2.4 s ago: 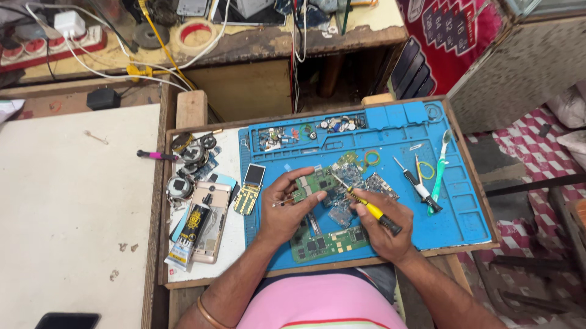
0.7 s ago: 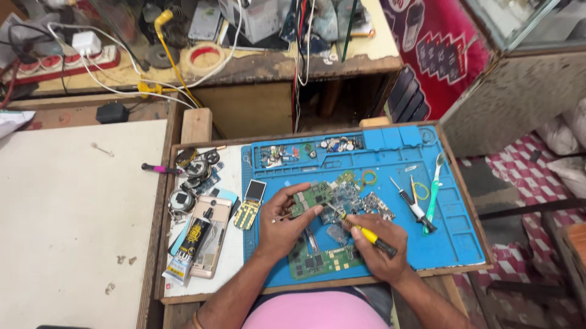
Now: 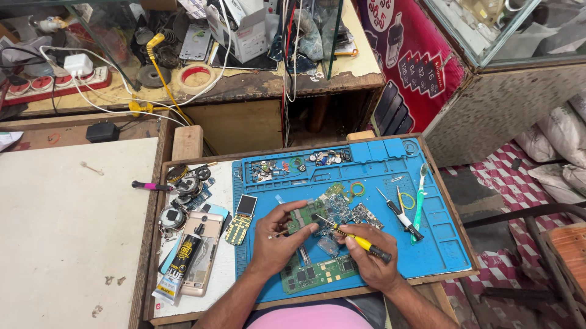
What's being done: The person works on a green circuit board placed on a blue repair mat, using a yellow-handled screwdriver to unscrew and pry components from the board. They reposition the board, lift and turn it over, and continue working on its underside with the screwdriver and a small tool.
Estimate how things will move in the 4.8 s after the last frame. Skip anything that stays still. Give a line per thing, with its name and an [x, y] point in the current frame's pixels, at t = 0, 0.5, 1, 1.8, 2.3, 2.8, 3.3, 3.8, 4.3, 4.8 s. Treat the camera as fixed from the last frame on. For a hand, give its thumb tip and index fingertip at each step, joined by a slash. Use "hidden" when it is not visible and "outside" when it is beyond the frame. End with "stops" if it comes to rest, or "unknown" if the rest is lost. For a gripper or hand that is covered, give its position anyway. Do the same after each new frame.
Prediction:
small green circuit board: [307, 217] [309, 220] [311, 222] [296, 207] [294, 206] [298, 200] [316, 231] [323, 239] [326, 228] [328, 222]
yellow-handled screwdriver: [358, 240] [356, 243] [355, 244] [360, 240] [361, 239] [364, 237] [367, 227] [354, 235] [358, 232] [364, 229]
left hand: [315, 230]/[308, 205] [317, 232]/[310, 207] [317, 234]/[312, 210] [304, 217]/[293, 195] [301, 217]/[292, 194] [310, 228]/[299, 202] [313, 243]/[307, 237] [311, 237]/[311, 234] [311, 231]/[313, 214] [305, 223]/[307, 213]
right hand: [348, 241]/[343, 228] [348, 242]/[342, 229] [345, 244]/[339, 231] [349, 240]/[344, 227] [351, 238]/[345, 226] [354, 236]/[349, 223] [352, 232]/[351, 215] [331, 257]/[333, 226] [336, 248]/[341, 220] [338, 243]/[349, 216]

